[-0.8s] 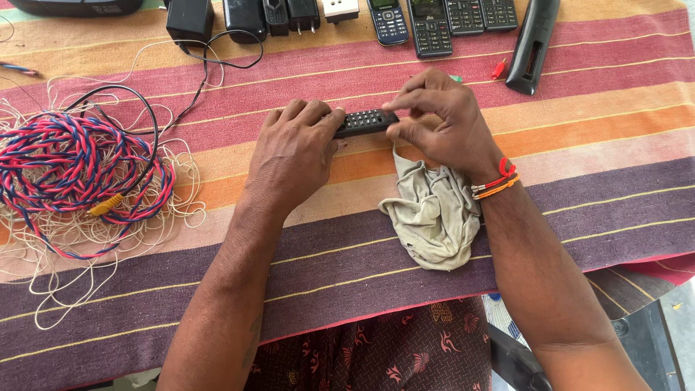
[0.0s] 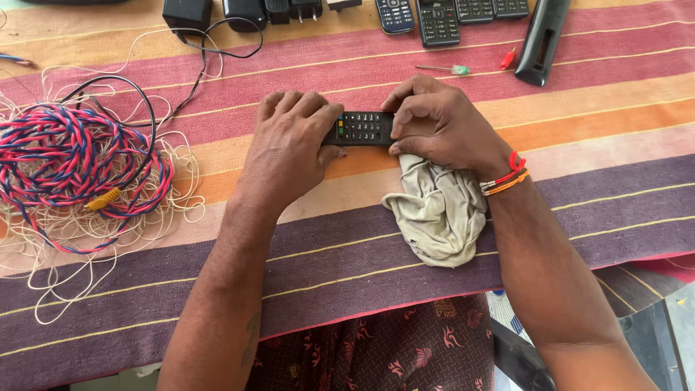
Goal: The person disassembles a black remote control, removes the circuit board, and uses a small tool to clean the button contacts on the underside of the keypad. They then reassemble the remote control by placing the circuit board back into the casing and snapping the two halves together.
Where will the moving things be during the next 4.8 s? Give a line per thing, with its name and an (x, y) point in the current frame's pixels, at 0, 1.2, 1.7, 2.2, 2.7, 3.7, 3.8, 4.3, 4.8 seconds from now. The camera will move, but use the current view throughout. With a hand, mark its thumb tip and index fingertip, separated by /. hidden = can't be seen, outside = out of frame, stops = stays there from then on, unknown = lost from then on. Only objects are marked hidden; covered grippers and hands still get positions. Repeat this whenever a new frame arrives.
black remote control with keypad: (341, 128) (331, 115) (357, 119) (351, 138) (347, 139) (340, 113) stops
small green-handled screwdriver: (447, 68) (445, 70) (438, 62) (381, 99) (365, 116) (427, 82) (427, 82) (423, 86) (421, 84)
left hand: (344, 157)/(341, 105) (340, 122)/(309, 107) (348, 159)/(342, 102) (336, 176)/(333, 121) (338, 176)/(332, 122) (315, 145)/(312, 90) stops
right hand: (391, 158)/(396, 138) (446, 87)/(450, 67) (450, 62)/(448, 56) (394, 96)/(390, 90) (374, 116)/(374, 107) (430, 70)/(429, 56) (429, 71)/(429, 55) (417, 80)/(422, 61) (414, 80)/(421, 60)

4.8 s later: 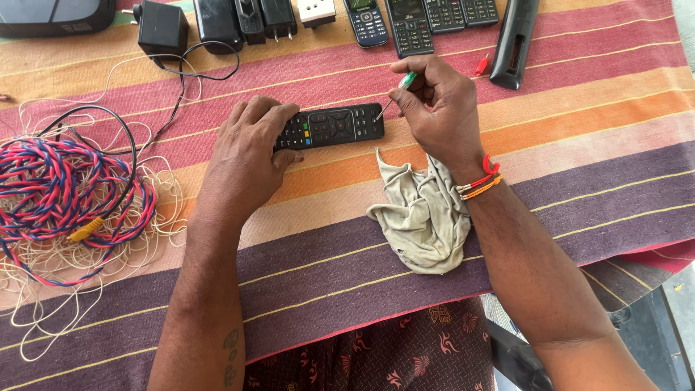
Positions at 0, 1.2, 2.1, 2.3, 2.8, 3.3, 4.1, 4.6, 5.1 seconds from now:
black remote control with keypad: (323, 127) (328, 129) (338, 132) (340, 151) (345, 150) (344, 139) (325, 136) (325, 124) (325, 124)
small green-handled screwdriver: (396, 96) (394, 94) (387, 92) (386, 96) (414, 91) (441, 108) stops
pale grey cleaning cloth: (421, 216) (421, 216) (421, 216) (421, 216) (421, 216) (421, 216) (358, 153) (373, 164) (361, 124)
left hand: (301, 161)/(293, 106) (304, 163)/(297, 108) (341, 176)/(313, 142) (345, 178)/(314, 169) (340, 161)/(305, 158) (342, 181)/(317, 134) (330, 170)/(313, 126) (327, 160)/(310, 123) (304, 111)/(337, 117)
right hand: (391, 91)/(397, 71) (386, 94)/(390, 73) (387, 96)/(388, 73) (387, 95)/(390, 75) (415, 90)/(423, 78) (395, 192)/(385, 166) (327, 139)/(317, 102) (370, 144)/(355, 128) (371, 91)/(361, 73)

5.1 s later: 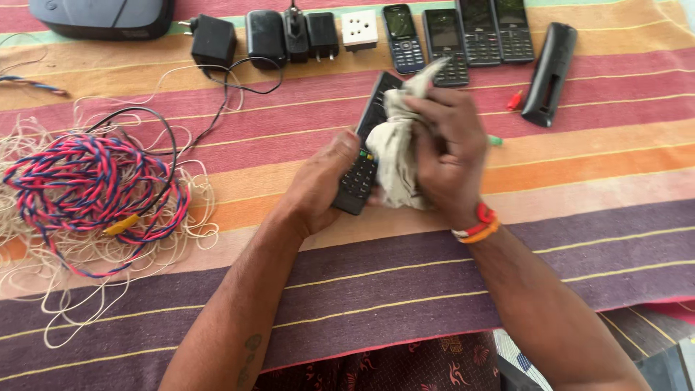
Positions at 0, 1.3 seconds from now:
pale grey cleaning cloth: (402, 147) (410, 170)
left hand: (350, 130)/(377, 138) (320, 126)/(373, 130)
right hand: (416, 117)/(410, 100) (422, 144)/(411, 132)

